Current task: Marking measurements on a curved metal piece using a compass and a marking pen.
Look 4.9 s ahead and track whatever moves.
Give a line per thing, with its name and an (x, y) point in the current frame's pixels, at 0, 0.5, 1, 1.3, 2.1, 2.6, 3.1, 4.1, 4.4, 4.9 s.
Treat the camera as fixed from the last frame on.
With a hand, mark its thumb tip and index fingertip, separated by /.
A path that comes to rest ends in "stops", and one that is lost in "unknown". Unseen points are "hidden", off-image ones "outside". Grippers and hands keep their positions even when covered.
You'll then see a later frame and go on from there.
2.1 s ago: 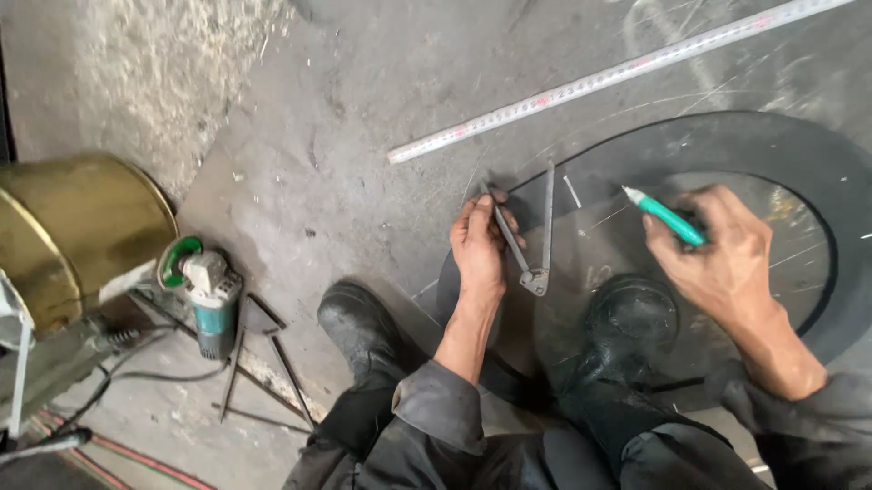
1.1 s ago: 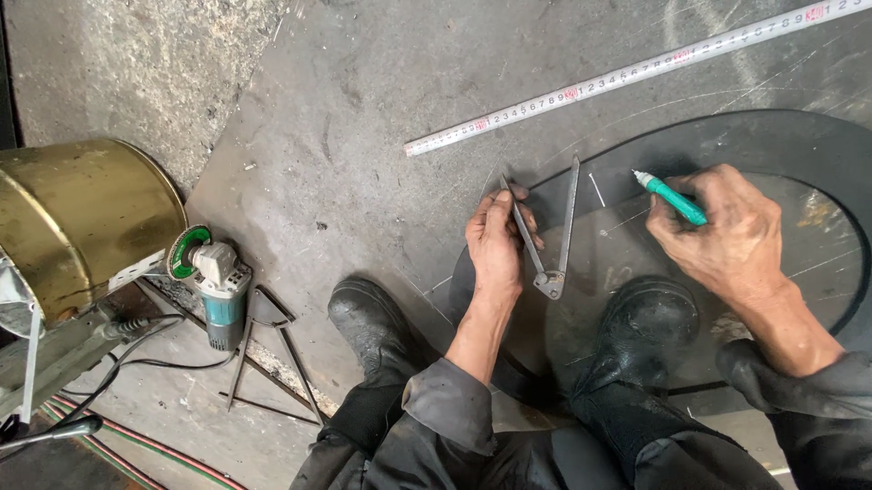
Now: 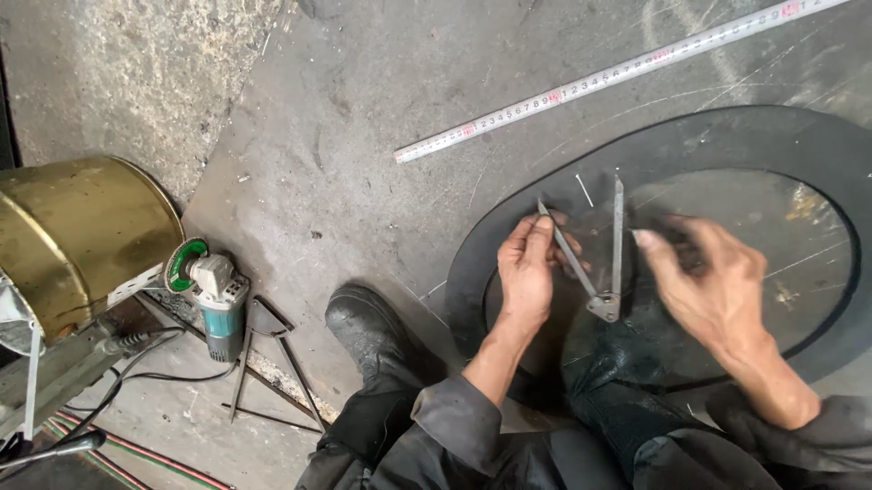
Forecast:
metal divider compass: (597, 261) (620, 251) (616, 250) (617, 249) (616, 251) (622, 250) (624, 250) (480, 233) stops
green marking pen with white tip: hidden hidden hidden hidden hidden hidden (637, 240) (573, 229) stops
left hand: (542, 220)/(562, 222) (559, 218)/(579, 219) (557, 218)/(577, 220) (557, 217)/(578, 218) (556, 214)/(576, 218) (557, 217)/(579, 222) (557, 220)/(578, 223) (430, 211)/(448, 208) stops
right hand: (648, 239)/(667, 221) (641, 224)/(653, 210) (636, 224)/(648, 211) (638, 223)/(649, 213) (633, 218)/(643, 213) (636, 214)/(647, 209) (648, 216)/(663, 210) (573, 235)/(588, 220) stops

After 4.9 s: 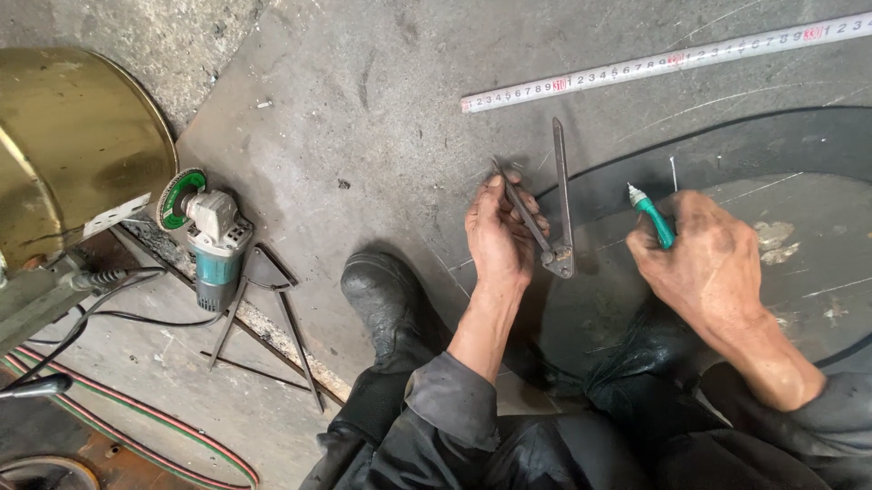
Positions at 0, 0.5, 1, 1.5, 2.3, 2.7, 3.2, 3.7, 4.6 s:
metal divider compass: (548, 214) (559, 204) (589, 261) (627, 288) (628, 279) (622, 278) (613, 278) (628, 278) (484, 298)
green marking pen with white tip: (654, 218) (658, 202) (699, 275) hidden hidden hidden hidden hidden (629, 256)
left hand: (494, 179)/(517, 182) (497, 177)/(518, 175) (517, 241)/(536, 233) (561, 257)/(581, 254) (564, 243)/(583, 243) (560, 241)/(580, 240) (553, 236)/(574, 236) (559, 243)/(578, 238) (437, 293)/(450, 277)
right hand: (649, 225)/(674, 222) (655, 212)/(677, 213) (709, 268)/(724, 243) (635, 262)/(643, 248) (634, 248)/(642, 246) (631, 243)/(635, 244) (626, 240)/(628, 243) (629, 241)/(635, 244) (625, 268)/(642, 244)

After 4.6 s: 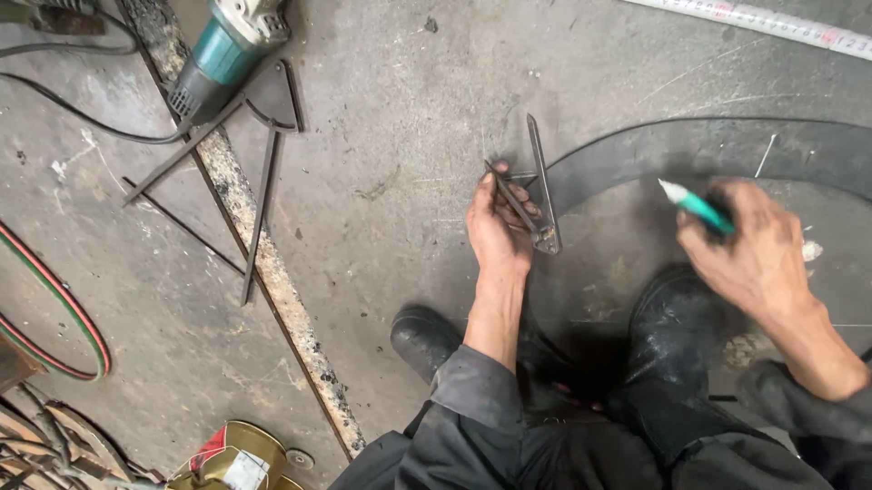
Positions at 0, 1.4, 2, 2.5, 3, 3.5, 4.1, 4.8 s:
metal divider compass: (533, 201) (534, 204) (504, 206) (617, 244) (630, 234) (631, 236) (626, 233) (635, 238)
green marking pen with white tip: (699, 208) (668, 177) (680, 195) (726, 246) hidden hidden hidden hidden
left hand: (485, 178)/(507, 167) (484, 177)/(504, 171) (465, 185)/(483, 177) (562, 202)/(581, 197) (573, 199)/(591, 202) (575, 204)/(592, 206) (569, 198)/(587, 202) (573, 204)/(588, 209)
right hand: (690, 218)/(714, 202) (664, 182)/(680, 172) (677, 204)/(692, 193) (636, 225)/(644, 227) (638, 211)/(642, 219) (639, 209)/(642, 219) (632, 205)/(635, 212) (635, 202)/(636, 216)

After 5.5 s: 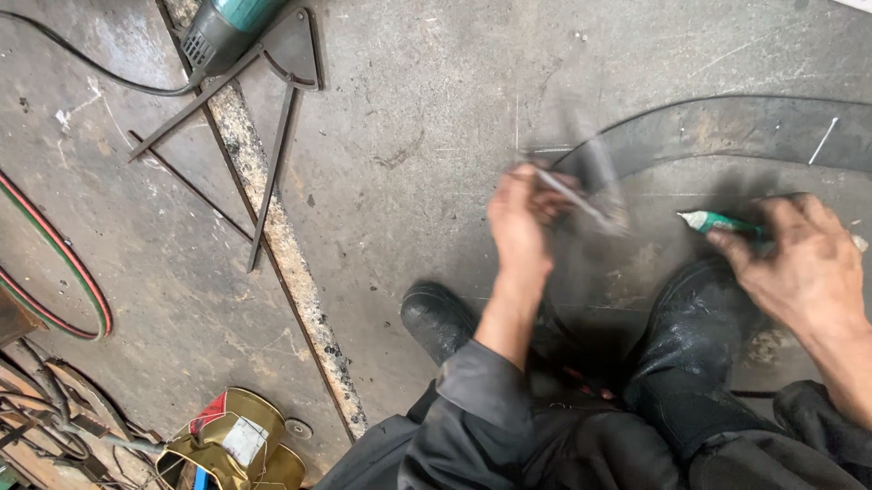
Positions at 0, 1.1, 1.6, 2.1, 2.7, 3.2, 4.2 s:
metal divider compass: (589, 188) (522, 182) (521, 181) (523, 182) (603, 250) (612, 243) (616, 241)
green marking pen with white tip: (722, 225) (617, 188) (613, 184) (613, 183) (685, 215) (685, 215) hidden
left hand: (525, 168)/(546, 168) (470, 171)/(487, 167) (469, 169)/(488, 168) (469, 172)/(488, 169) (546, 228)/(564, 227) (551, 219)/(571, 222) (552, 220)/(573, 222)
right hand: (717, 233)/(758, 214) (619, 194)/(639, 192) (620, 190)/(637, 190) (623, 191)/(647, 188) (609, 221)/(624, 212) (616, 205)/(628, 203) (614, 201)/(625, 203)

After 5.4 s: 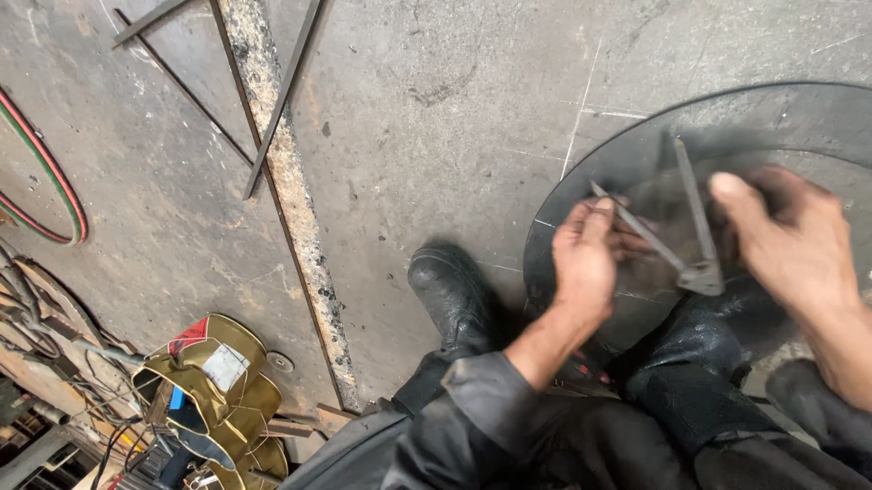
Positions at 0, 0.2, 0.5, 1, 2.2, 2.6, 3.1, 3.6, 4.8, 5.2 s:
metal divider compass: (674, 234) (555, 212) (498, 203) (497, 201) (499, 205) (613, 270) (616, 256) stops
green marking pen with white tip: hidden (764, 211) (736, 226) (624, 205) (631, 200) (665, 214) (712, 233) (712, 233) hidden hidden
left hand: (598, 198)/(617, 202) (497, 183)/(515, 182) (445, 187)/(464, 183) (448, 184)/(465, 183) (450, 189)/(468, 187) (554, 237)/(573, 239) (556, 238)/(578, 240) stops
right hand: (716, 193)/(737, 190) (737, 239)/(778, 215) (722, 225)/(751, 211) (625, 208)/(636, 197) (636, 215)/(657, 197) (628, 232)/(647, 213) (611, 212)/(619, 201) (609, 209)/(618, 202) (601, 203)/(612, 202) (603, 204)/(615, 201)

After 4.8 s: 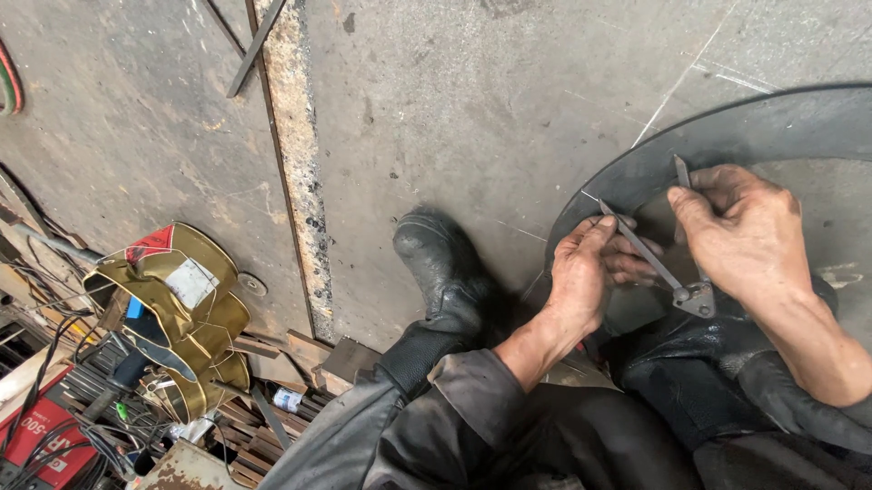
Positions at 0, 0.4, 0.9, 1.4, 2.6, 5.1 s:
metal divider compass: (674, 252) (681, 253) (681, 255) (342, 244) (445, 271) (713, 338)
green marking pen with white tip: hidden hidden hidden (755, 244) (617, 242) (763, 242)
left hand: (605, 218)/(630, 224) (609, 221)/(635, 228) (616, 222)/(631, 231) (290, 211)/(304, 212) (403, 239)/(418, 241) (599, 297)/(590, 217)
right hand: (679, 190)/(687, 189) (682, 191)/(692, 189) (700, 198)/(706, 191) (744, 254)/(777, 240) (616, 241)/(641, 250) (701, 353)/(689, 357)

